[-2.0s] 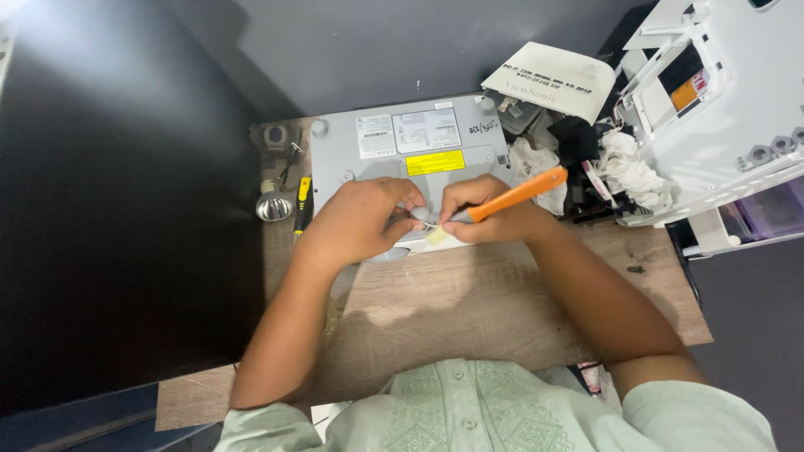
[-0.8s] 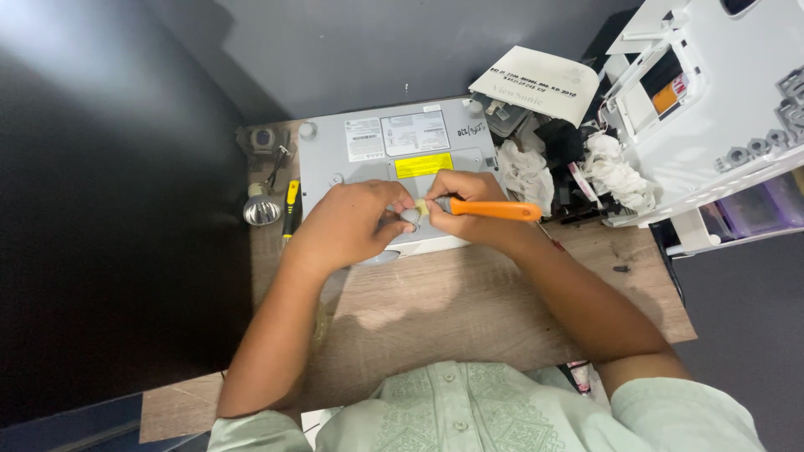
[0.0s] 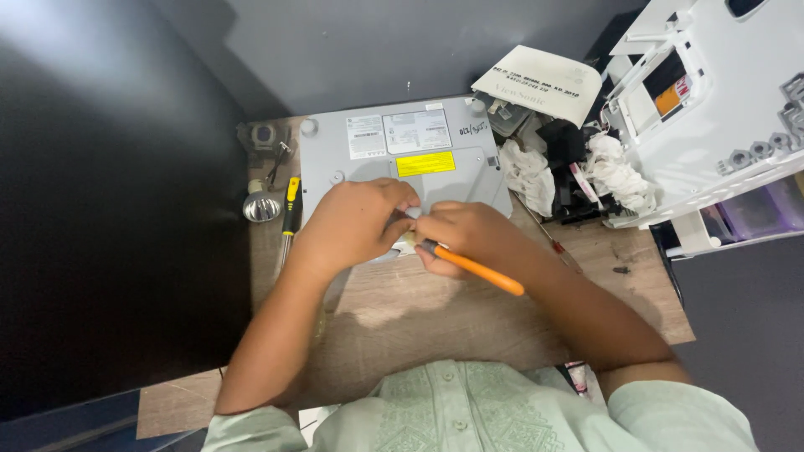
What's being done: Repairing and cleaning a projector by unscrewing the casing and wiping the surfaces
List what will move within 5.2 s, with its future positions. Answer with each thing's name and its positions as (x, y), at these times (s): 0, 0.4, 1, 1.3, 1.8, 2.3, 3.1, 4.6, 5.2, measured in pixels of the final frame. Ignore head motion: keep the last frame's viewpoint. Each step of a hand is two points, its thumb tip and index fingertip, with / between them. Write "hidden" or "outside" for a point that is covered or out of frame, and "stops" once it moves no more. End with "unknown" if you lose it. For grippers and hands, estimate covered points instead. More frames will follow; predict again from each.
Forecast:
orange-handled paintbrush: (462, 262) (456, 283) (458, 291) (463, 280) (477, 257) (475, 245) (480, 250) (474, 258) (476, 241)
right hand: (423, 251)/(421, 238) (420, 249)/(428, 249) (423, 256)/(431, 254) (427, 246)/(438, 248) (445, 247)/(451, 242) (452, 242)/(447, 231) (427, 271)/(429, 260) (426, 261)/(430, 247) (429, 232)/(440, 228)

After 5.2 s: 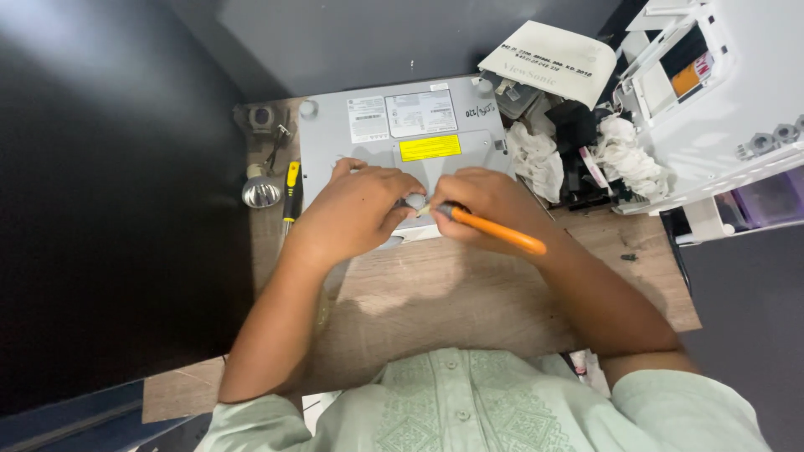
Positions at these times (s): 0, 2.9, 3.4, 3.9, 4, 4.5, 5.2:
orange-handled paintbrush: (482, 225) (555, 160) (545, 158) (529, 185) (542, 189) (541, 114) (537, 216)
right hand: (434, 216)/(445, 211) (492, 168)/(503, 159) (494, 152)/(499, 146) (476, 189)/(480, 185) (479, 200)/(484, 195) (504, 114)/(505, 116) (526, 251)/(563, 250)

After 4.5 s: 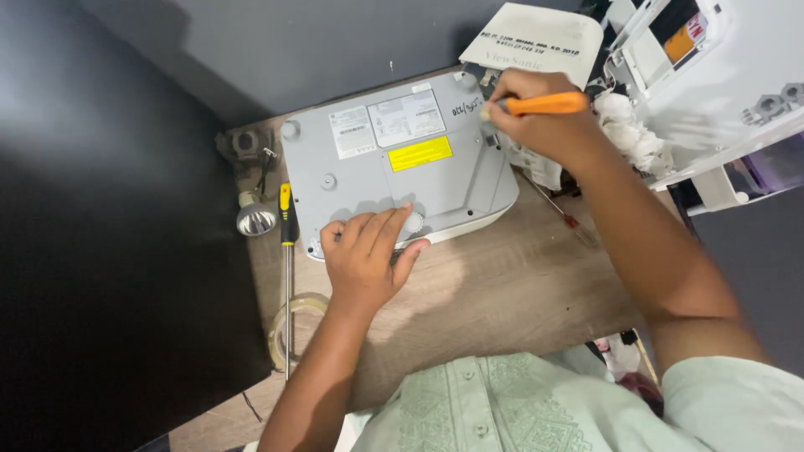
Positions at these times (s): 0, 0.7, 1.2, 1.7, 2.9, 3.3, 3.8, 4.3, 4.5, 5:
orange-handled paintbrush: (533, 107) (540, 213) (514, 259) stops
crumpled white wiping tissue: (538, 166) (538, 166) (538, 166) (536, 132) (378, 102) (415, 103) (434, 112) (412, 102) (377, 122) (405, 118)
right hand: (494, 112)/(495, 114) (534, 249)/(572, 243) (552, 223)/(554, 208) (562, 132)/(570, 128) (369, 146)/(363, 110) (402, 143)/(416, 103) (460, 101)/(458, 83) (408, 172)/(409, 107) (382, 201)/(379, 133) (431, 149)/(403, 133)

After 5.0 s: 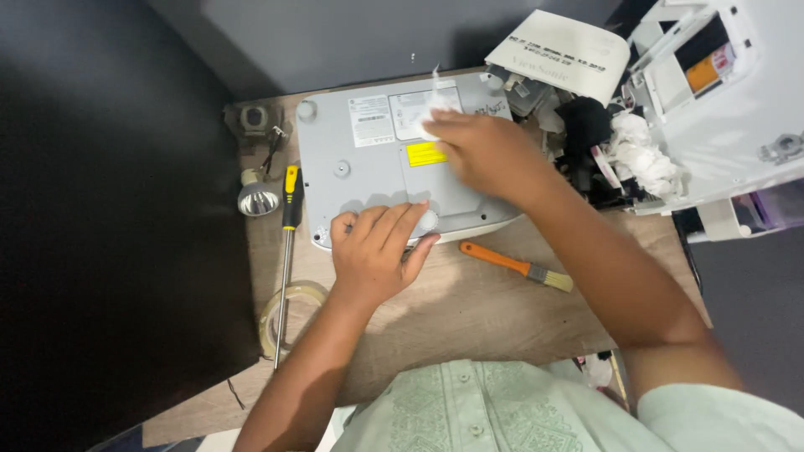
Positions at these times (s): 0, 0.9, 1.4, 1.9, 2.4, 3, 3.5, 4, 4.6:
crumpled white wiping tissue: (437, 110) (437, 96) (435, 95) (397, 126) (376, 110) (350, 112) (328, 114) (322, 119) (317, 91)
right hand: (449, 146)/(422, 126) (424, 151)/(421, 101) (421, 134)/(420, 112) (392, 177)/(392, 115) (374, 157)/(370, 93) (305, 162)/(310, 94) (325, 163)/(319, 110) (305, 171)/(318, 105) (295, 160)/(311, 92)

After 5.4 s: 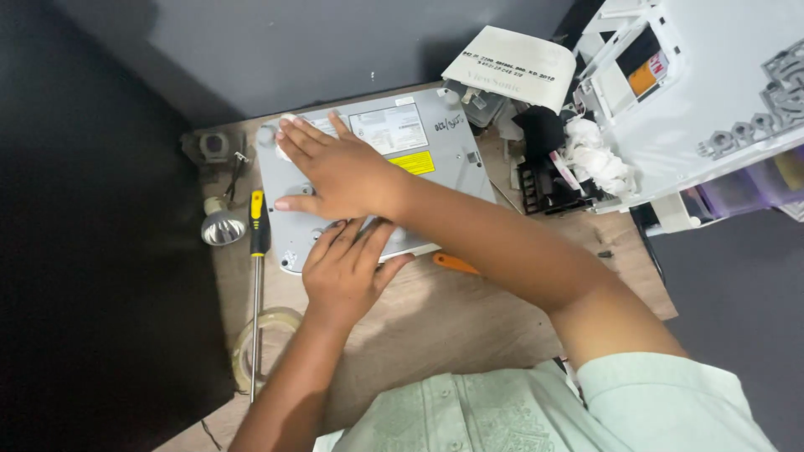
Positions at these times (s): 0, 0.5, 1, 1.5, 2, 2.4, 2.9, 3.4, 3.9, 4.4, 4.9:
crumpled white wiping tissue: (286, 131) (284, 117) (274, 129) (276, 109) (276, 110) (272, 107) (279, 113) (248, 162) (258, 196) (257, 202) (264, 163)
left hand: (408, 252)/(390, 218) (407, 251)/(391, 217) (408, 248)/(387, 222) (407, 248)/(381, 225) (408, 250)/(382, 226) (411, 251)/(384, 227) (412, 253)/(385, 228) (404, 253)/(380, 232) (405, 253)/(383, 225) stops
right hand: (276, 208)/(281, 140) (276, 162)/(274, 120) (281, 167)/(279, 141) (271, 170)/(273, 116) (261, 180)/(270, 118) (260, 183)/(265, 115) (266, 195)/(273, 123) (256, 232)/(250, 171) (272, 234)/(263, 210) (277, 238)/(262, 217) (268, 219)/(262, 170)

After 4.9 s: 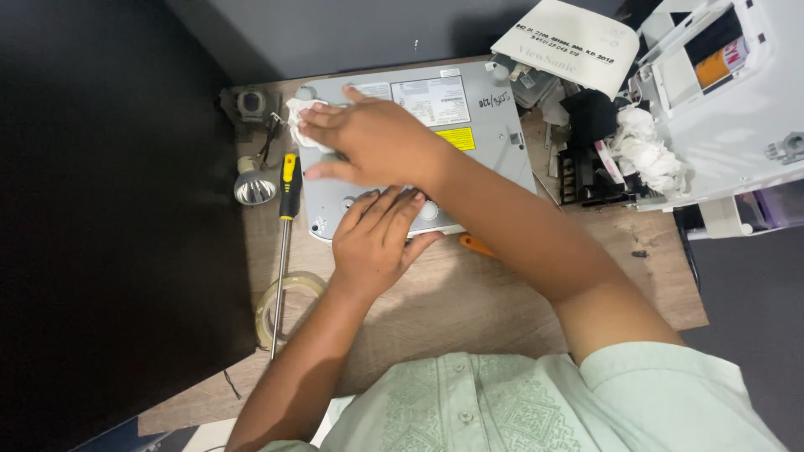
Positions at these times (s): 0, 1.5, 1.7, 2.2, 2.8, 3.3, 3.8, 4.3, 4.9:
crumpled white wiping tissue: (305, 122) (310, 172) (321, 141) (348, 128) (357, 154) (316, 133) (329, 189) (321, 187) (364, 194)
left hand: (440, 230)/(422, 195) (438, 231)/(419, 198) (442, 229)/(421, 195) (439, 229)/(420, 197) (436, 230)/(417, 204) (438, 230)/(426, 195) (452, 258)/(443, 232) (451, 257)/(444, 235) (461, 296)/(447, 278)
right hand: (305, 179)/(302, 129) (319, 197)/(326, 192) (322, 167)/(324, 162) (353, 165)/(345, 143) (368, 199)/(357, 173) (323, 172)/(313, 148) (343, 226)/(333, 210) (326, 217)/(342, 202) (383, 230)/(367, 210)

